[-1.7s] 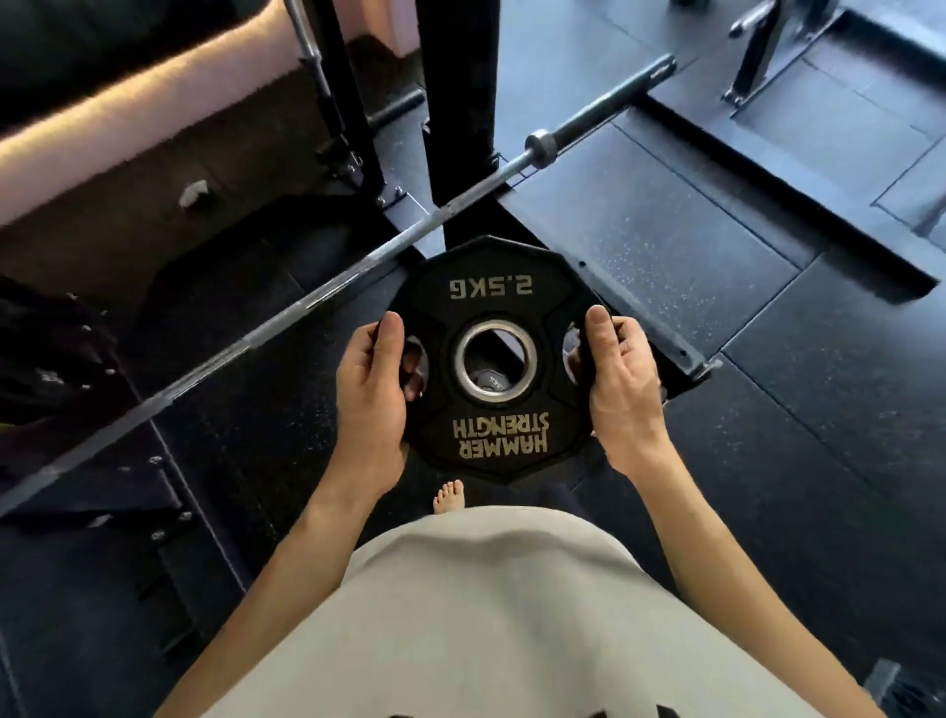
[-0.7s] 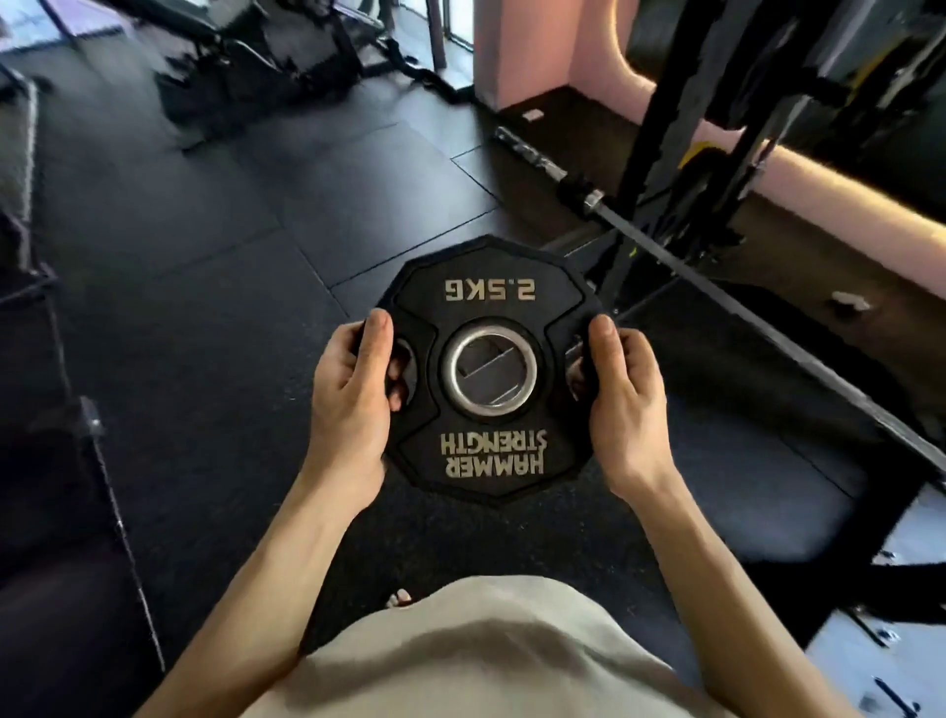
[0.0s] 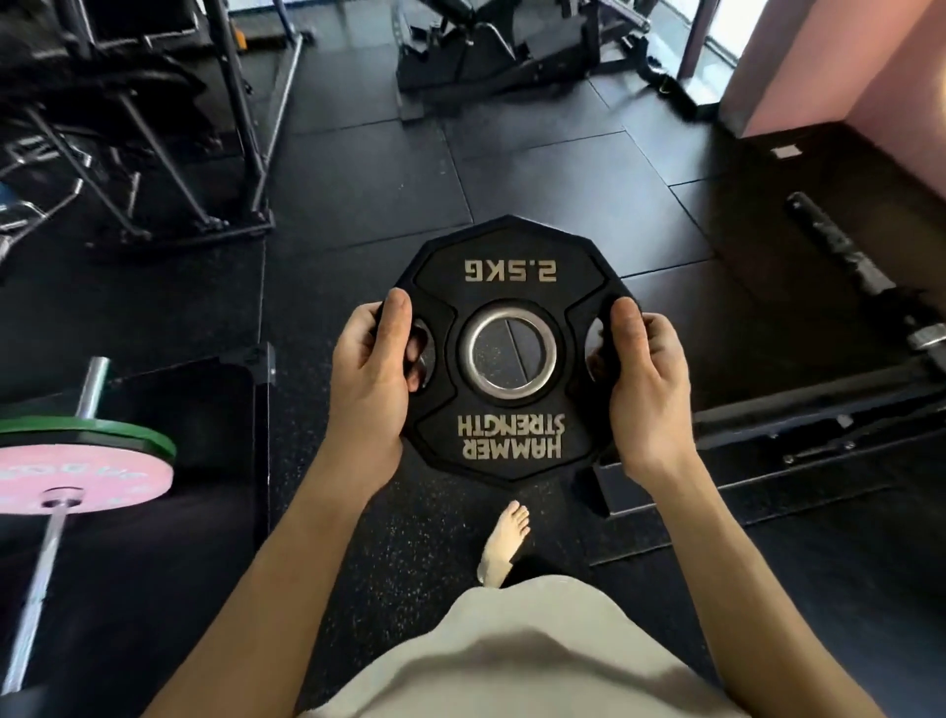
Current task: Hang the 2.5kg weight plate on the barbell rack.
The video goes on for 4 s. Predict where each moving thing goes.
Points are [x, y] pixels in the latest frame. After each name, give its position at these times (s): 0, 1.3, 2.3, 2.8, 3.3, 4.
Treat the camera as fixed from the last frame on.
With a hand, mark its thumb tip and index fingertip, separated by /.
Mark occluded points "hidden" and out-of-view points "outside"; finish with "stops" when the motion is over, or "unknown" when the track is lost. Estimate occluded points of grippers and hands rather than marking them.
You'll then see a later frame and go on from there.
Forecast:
black 2.5kg weight plate: [508, 352] outside outside outside outside outside
left hand: [404, 278]/[416, 325] outside outside outside outside outside
right hand: [623, 289]/[607, 327] outside outside outside outside outside

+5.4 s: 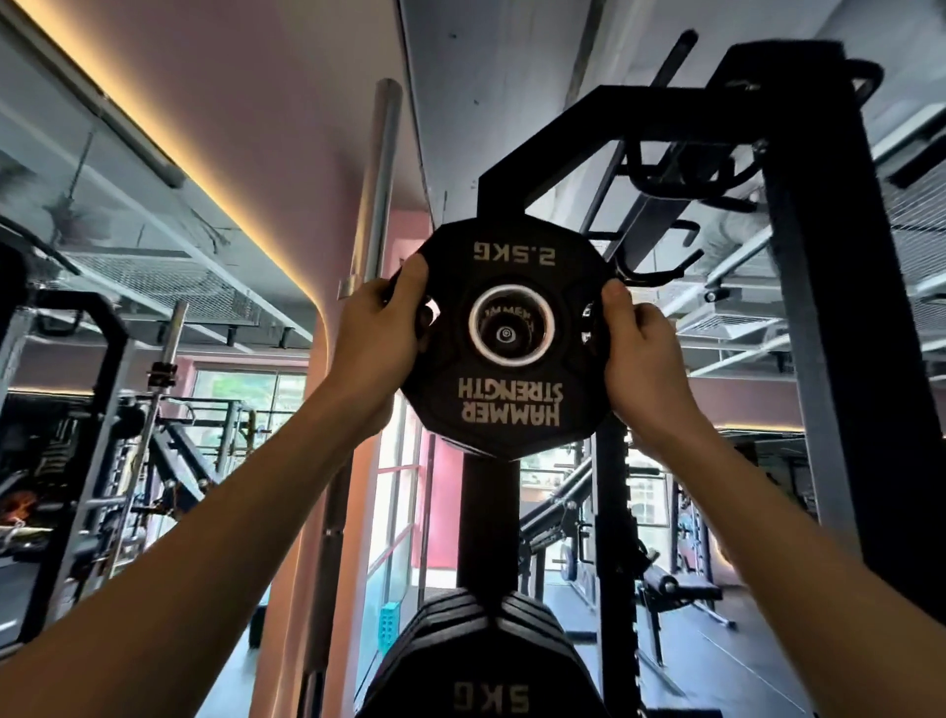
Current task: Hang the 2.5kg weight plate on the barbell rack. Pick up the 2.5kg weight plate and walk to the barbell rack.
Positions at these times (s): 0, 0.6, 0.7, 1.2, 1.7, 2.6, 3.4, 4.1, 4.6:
black 2.5kg weight plate: [511, 329] [498, 364] [498, 366] [499, 371] [516, 393] hidden hidden hidden hidden
left hand: [419, 255]/[433, 295] [430, 301]/[438, 337] [431, 306]/[438, 336] [419, 348]/[422, 331] outside unknown
right hand: [611, 269]/[586, 320] [579, 322]/[575, 335] [578, 325]/[574, 338] [582, 371]/[581, 382] outside unknown

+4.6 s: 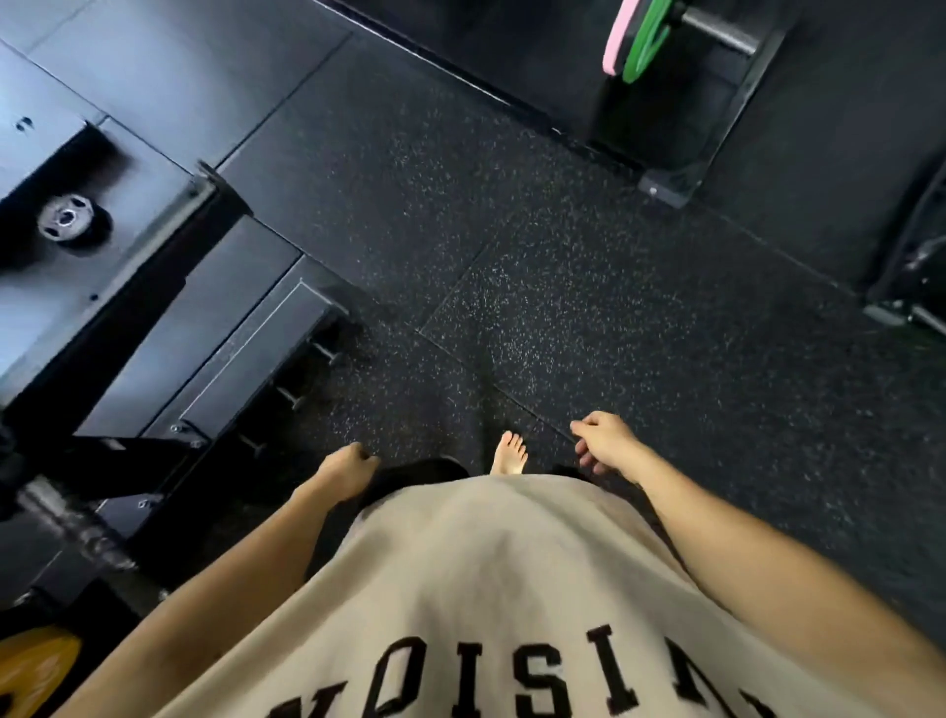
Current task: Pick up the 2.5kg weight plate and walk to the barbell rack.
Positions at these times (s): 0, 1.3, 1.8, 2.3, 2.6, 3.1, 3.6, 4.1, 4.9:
black 2.5kg weight plate: [65, 218] [65, 218] [65, 218] [65, 218] [65, 218] [65, 218] [73, 220] [35, 195] outside
left hand: [371, 449]/[365, 456] [179, 82]/[188, 96] [55, 96]/[67, 110] outside outside [3, 221]/[9, 231] [54, 237]/[44, 239] [22, 213]/[23, 222] outside
right hand: [571, 415]/[573, 427] outside outside outside outside [43, 162]/[44, 158] [83, 204]/[96, 200] [35, 173]/[45, 169] outside

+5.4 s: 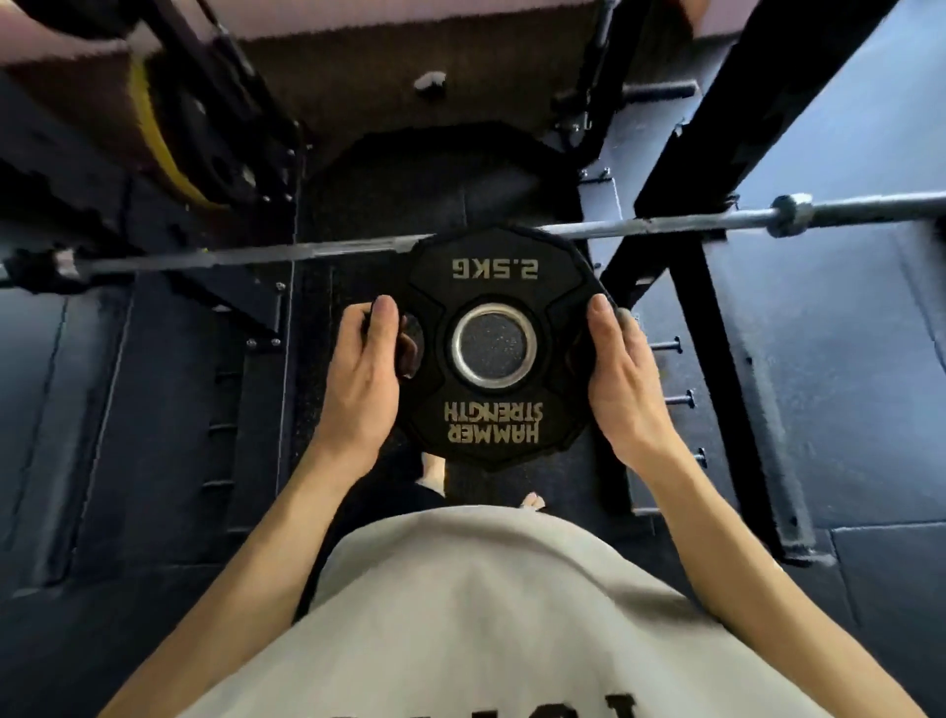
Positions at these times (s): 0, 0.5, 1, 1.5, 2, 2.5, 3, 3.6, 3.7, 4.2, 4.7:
black 2.5kg weight plate: [492, 345] outside outside outside outside outside outside outside outside outside outside
left hand: [379, 304]/[403, 329] outside outside outside outside outside outside outside outside outside outside
right hand: [590, 298]/[565, 329] [95, 620]/[162, 646] outside outside outside outside outside outside outside outside outside

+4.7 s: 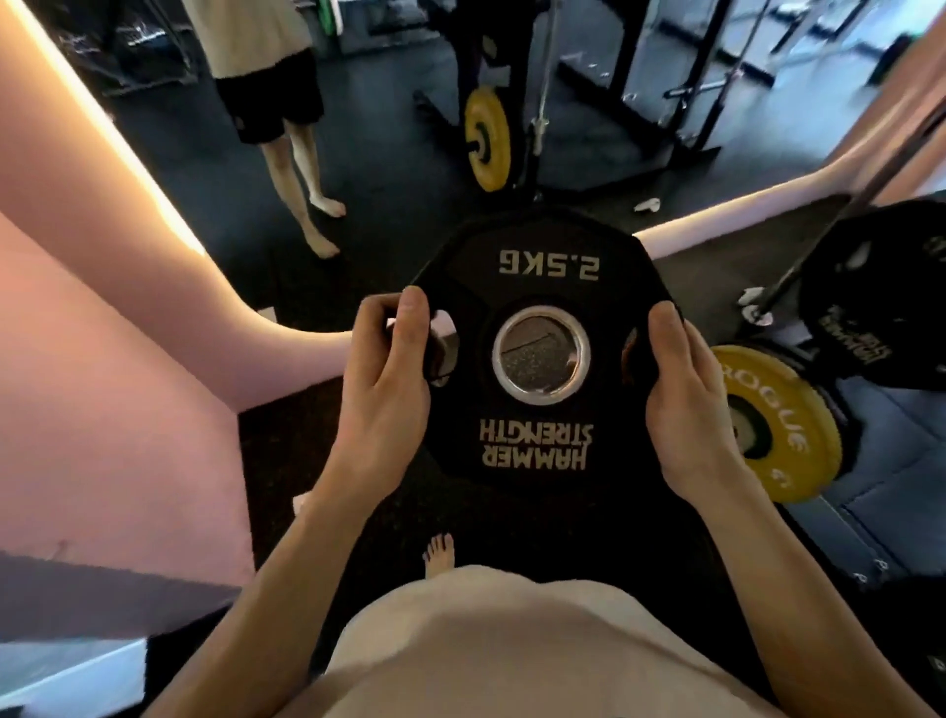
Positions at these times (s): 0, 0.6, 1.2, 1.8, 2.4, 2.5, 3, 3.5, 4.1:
black 2.5kg weight plate: [540, 354] [747, 204] outside hidden hidden hidden hidden hidden hidden
left hand: [416, 293]/[439, 319] [665, 84]/[665, 129] outside unknown
right hand: [653, 302]/[605, 319] [932, 158]/[855, 236] outside unknown

